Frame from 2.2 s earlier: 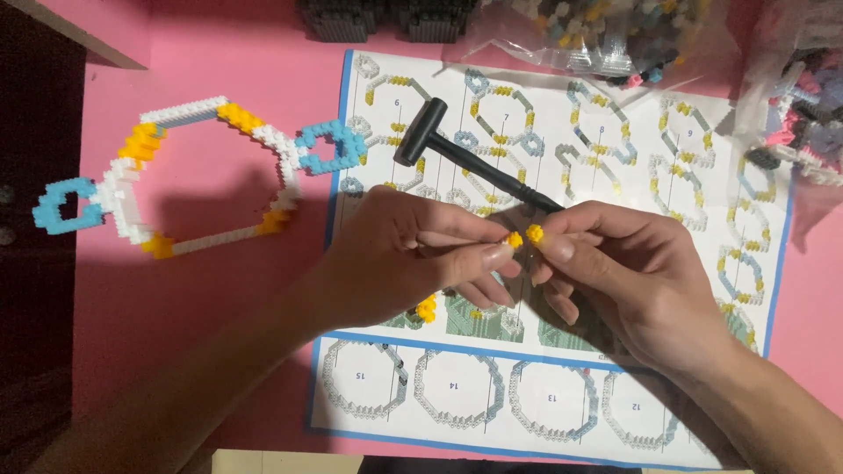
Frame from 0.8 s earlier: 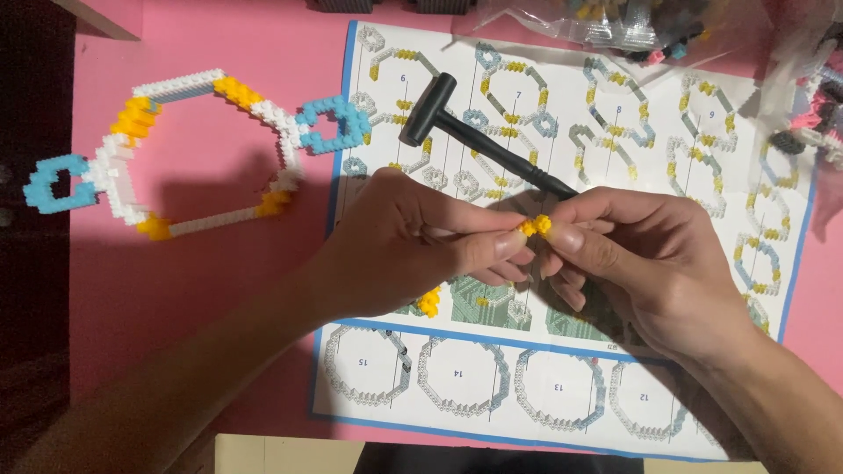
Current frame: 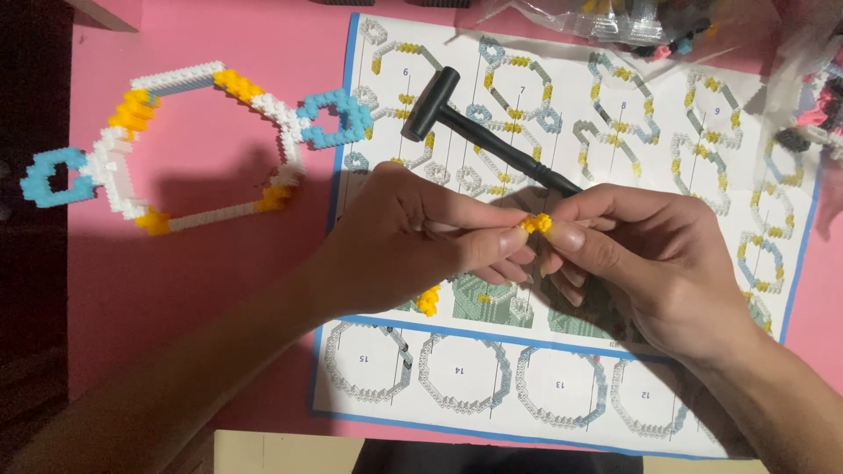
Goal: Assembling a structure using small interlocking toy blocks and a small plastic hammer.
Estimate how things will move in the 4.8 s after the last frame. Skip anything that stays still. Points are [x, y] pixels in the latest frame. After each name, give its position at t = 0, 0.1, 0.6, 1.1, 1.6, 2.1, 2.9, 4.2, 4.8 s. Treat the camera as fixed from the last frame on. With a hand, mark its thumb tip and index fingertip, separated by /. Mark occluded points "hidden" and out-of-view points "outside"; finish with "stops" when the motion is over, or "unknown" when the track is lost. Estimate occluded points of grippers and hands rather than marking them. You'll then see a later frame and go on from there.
gray block strip with yellow ends: [448, 269] [448, 269] [444, 267] [444, 268] [445, 268] [449, 265] [467, 222] [469, 237] [470, 250]
small yellow block: [544, 222] [545, 223] [539, 223] [533, 220] [529, 218] [533, 218] [483, 154] [513, 181] [522, 208]
small yellow block: hidden hidden hidden hidden hidden hidden hidden [706, 348] [544, 228]
left hand: [510, 242]/[535, 227] [511, 242]/[534, 227] [508, 241]/[531, 226] [506, 241]/[529, 226] [507, 239]/[529, 228] [511, 247]/[525, 227] [477, 139]/[485, 157] [511, 168]/[521, 207] [511, 200]/[512, 227]
right hand: [559, 234]/[540, 241] [559, 233]/[539, 240] [555, 236]/[537, 241] [547, 231]/[534, 239] [543, 231]/[532, 239] [546, 232]/[535, 237] outside [730, 357]/[731, 339] [546, 245]/[557, 234]

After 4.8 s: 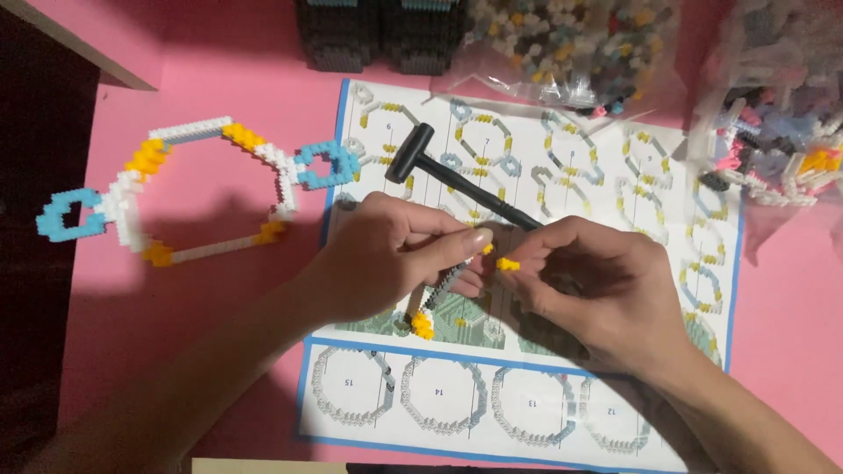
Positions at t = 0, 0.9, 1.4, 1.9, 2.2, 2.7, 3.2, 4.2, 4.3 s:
gray block strip with yellow ends: [444, 284] [444, 297] [433, 308] [440, 311] [438, 313] [437, 314] [436, 316] [452, 251] [451, 236]
small yellow block: [487, 248] [492, 262] [482, 270] [488, 276] [488, 278] [489, 277] [488, 276] [512, 230] [510, 208]
small yellow block: [507, 265] [504, 270] [506, 276] [504, 276] [504, 275] [504, 273] [502, 273] [527, 233] [523, 214]
left hand: [477, 242]/[481, 264] [486, 253]/[482, 288] [484, 255]/[475, 299] [486, 262]/[482, 304] [488, 263]/[486, 303] [490, 263]/[487, 303] [489, 262]/[497, 288] [487, 255]/[460, 266] [482, 234]/[467, 229]
right hand: [510, 279]/[518, 269] [512, 290]/[510, 281] [520, 283]/[512, 286] [519, 283]/[508, 286] [519, 281]/[508, 286] [518, 281]/[507, 288] [516, 281]/[505, 282] [550, 234]/[569, 226] [524, 237]/[544, 197]

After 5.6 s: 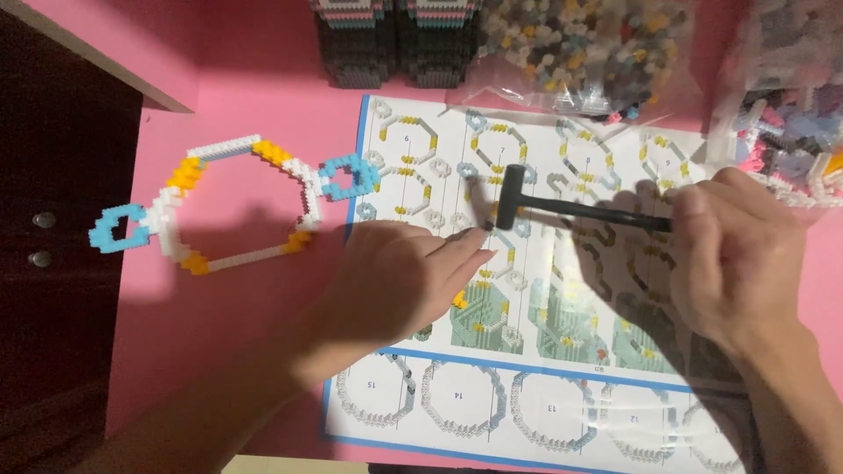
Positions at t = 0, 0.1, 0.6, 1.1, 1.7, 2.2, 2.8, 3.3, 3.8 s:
small black plastic hammer: [580, 209] [595, 209] [599, 212] [567, 226] [574, 231] [572, 214] [572, 222] [623, 253] [568, 295]
left hand: [482, 257]/[466, 255] [482, 259]/[474, 248] [486, 255]/[461, 257] [499, 281]/[434, 273] [497, 279]/[435, 265] [496, 276]/[427, 281] [497, 277]/[426, 280] [463, 231]/[487, 208] [460, 236]/[482, 222]
right hand: [695, 193]/[708, 258] [708, 194]/[712, 259] [712, 180]/[726, 264] [685, 185]/[718, 266] [667, 186]/[686, 284] [683, 184]/[705, 276] [672, 187]/[699, 286] [706, 189]/[693, 262] [650, 215]/[691, 288]

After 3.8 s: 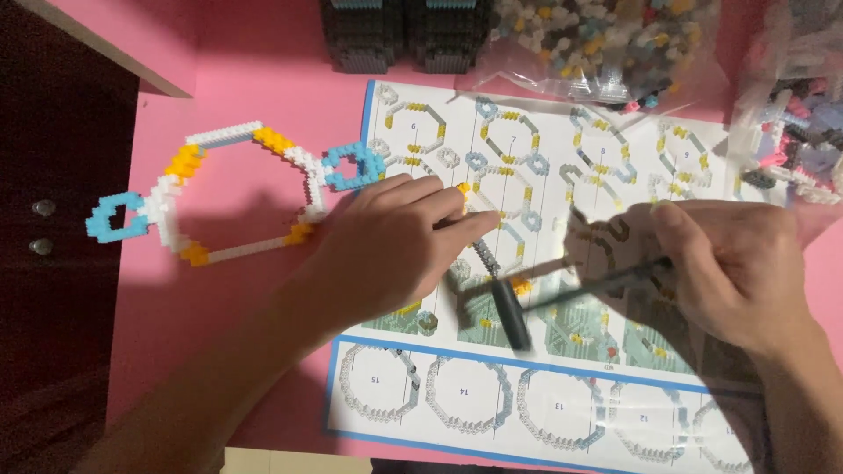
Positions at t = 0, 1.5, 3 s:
small black plastic hammer: [580, 290] [508, 190] [491, 181]
gray block strip with yellow ends: [482, 250] [537, 306] [553, 210]
left hand: [468, 228]/[490, 213] [530, 287]/[499, 308] [501, 222]/[478, 182]
right hand: [668, 207]/[709, 285] [560, 237]/[593, 239] [589, 280]/[625, 243]

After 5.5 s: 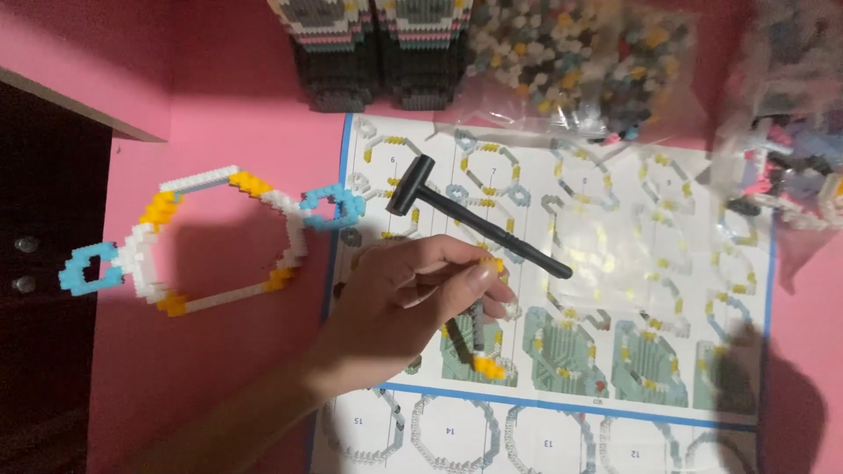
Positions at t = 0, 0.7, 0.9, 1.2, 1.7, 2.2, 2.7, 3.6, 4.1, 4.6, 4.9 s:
gray block strip with yellow ends: [477, 324] [475, 315] [478, 302] [470, 272] [472, 268] [443, 229] [438, 243] [441, 248] [442, 255] [439, 260] [449, 271]
small white block: hidden [576, 330] [579, 322] [595, 309] [584, 323] [584, 316] [572, 311] [560, 332] [561, 335] [558, 326] [561, 313]
left hand: [486, 274]/[497, 279] [481, 275]/[495, 271] [472, 264]/[479, 253] [437, 214]/[446, 217] [463, 249]/[475, 234] [451, 231]/[450, 228] [489, 283]/[487, 257] [482, 280]/[500, 273] [486, 291]/[503, 279] [488, 288]/[508, 290] [496, 304]/[509, 278]
right hand: [807, 380]/[788, 360] [588, 336]/[577, 333] [591, 327]/[581, 317] [609, 319]/[600, 305] [586, 335]/[590, 318] [576, 339]/[593, 314] [571, 326]/[560, 306] [571, 346]/[557, 327] [571, 354]/[572, 333] [571, 335]/[562, 320] [571, 321]/[563, 308]

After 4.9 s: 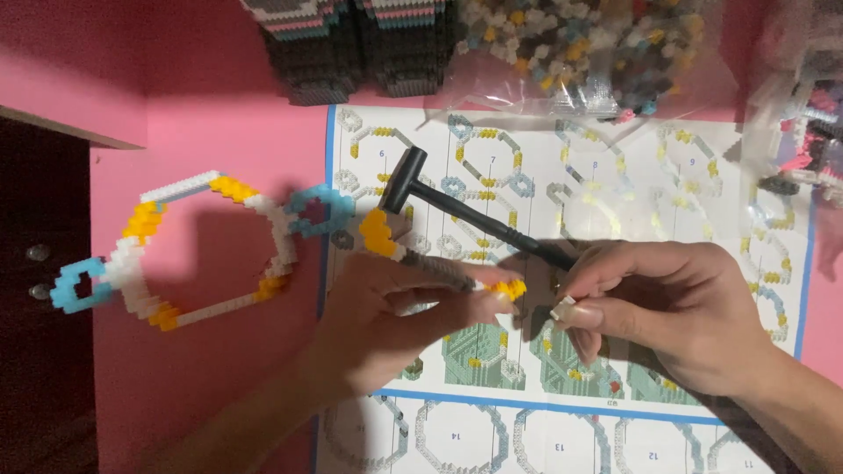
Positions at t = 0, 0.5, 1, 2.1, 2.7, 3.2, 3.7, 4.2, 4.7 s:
gray block strip with yellow ends: [437, 270] [429, 272] [437, 249] [446, 270] [447, 267] [446, 268] [443, 273] [444, 276] [443, 282]
small white block: [564, 308] [553, 310] [535, 307] [522, 310] stops
left hand: [489, 305]/[504, 274] [490, 290]/[489, 287] [484, 288]/[482, 287] [491, 309]/[486, 298] [491, 313]/[485, 295] [490, 311]/[484, 296] [492, 312]/[488, 303] [495, 308]/[487, 336] [496, 311]/[489, 340]
right hand: [574, 317]/[565, 303] [565, 319]/[558, 304] [548, 315]/[539, 300] [535, 324]/[526, 308] stops

